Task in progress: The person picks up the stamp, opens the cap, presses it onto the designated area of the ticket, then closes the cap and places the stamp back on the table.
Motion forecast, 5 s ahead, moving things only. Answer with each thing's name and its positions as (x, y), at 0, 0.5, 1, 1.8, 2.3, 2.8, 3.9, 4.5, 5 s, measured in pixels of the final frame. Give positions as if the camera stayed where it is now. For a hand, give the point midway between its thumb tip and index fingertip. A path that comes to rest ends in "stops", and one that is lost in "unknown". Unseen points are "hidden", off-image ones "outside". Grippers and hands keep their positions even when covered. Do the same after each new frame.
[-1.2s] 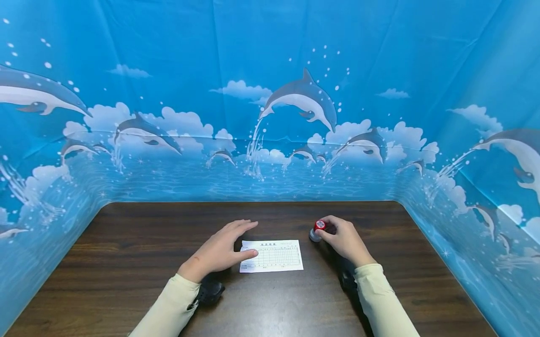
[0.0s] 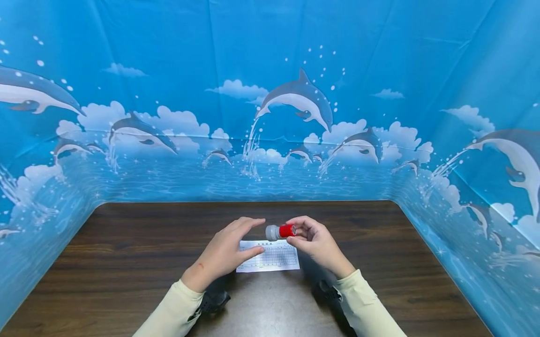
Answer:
translucent stamp cap: (271, 233) (264, 235) stops
right hand: (280, 234) (276, 237) (274, 238) stops

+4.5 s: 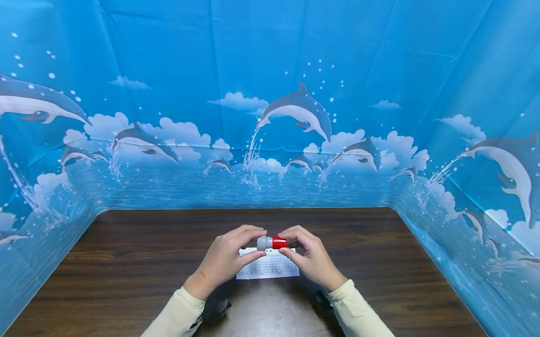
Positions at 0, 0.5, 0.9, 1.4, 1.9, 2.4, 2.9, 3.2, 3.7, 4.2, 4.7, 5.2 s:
red-handled stamp: (276, 242) (275, 244) (276, 244) (275, 245) (276, 244) (275, 245) (276, 246) (276, 245) (276, 246) (276, 244) (282, 238) (291, 231)
translucent stamp cap: (262, 243) (261, 245) (262, 244) (261, 246) (260, 245) (260, 246) (260, 246) (261, 246) (261, 246) (260, 245) (250, 235) (236, 228)
left hand: (260, 245) (260, 247) (260, 247) (259, 249) (259, 247) (258, 249) (258, 249) (259, 248) (258, 249) (257, 247) (249, 236) (234, 229)
right hand: (271, 246) (271, 247) (272, 248) (272, 249) (271, 249) (271, 249) (272, 249) (272, 249) (272, 249) (273, 247) (282, 240) (290, 234)

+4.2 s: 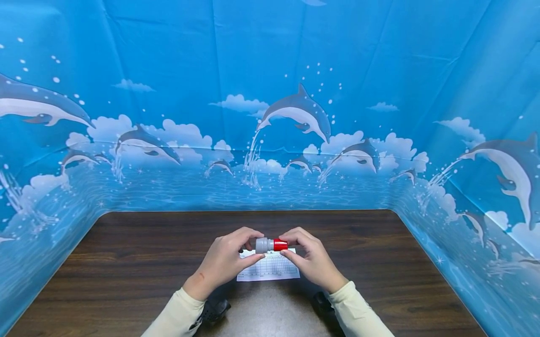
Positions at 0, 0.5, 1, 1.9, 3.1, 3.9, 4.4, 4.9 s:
red-handled stamp: (276, 244) (282, 239) (291, 232) (302, 230) (307, 232) stops
translucent stamp cap: (260, 245) (250, 236) (236, 229) (219, 230) (211, 236) stops
left hand: (257, 248) (249, 236) (235, 230) (215, 228) (209, 236) (202, 239) (201, 240) (210, 229)
right hand: (273, 248) (281, 241) (290, 235) (301, 233) (304, 233) stops

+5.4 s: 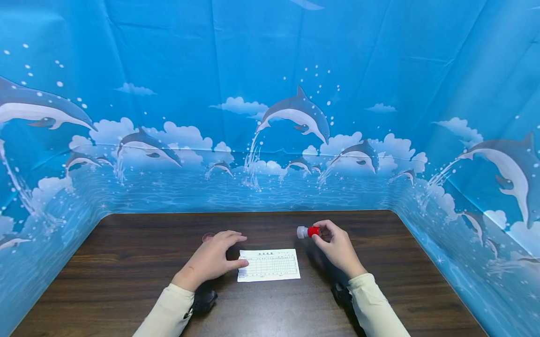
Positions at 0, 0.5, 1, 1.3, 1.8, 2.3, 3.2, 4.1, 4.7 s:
left hand: (240, 251) (243, 267) (243, 265) (242, 264) (242, 264) (242, 262) stops
right hand: (307, 232) (305, 234) (303, 236) (304, 234) (303, 236) (304, 232) (302, 231) (301, 232) (295, 238)

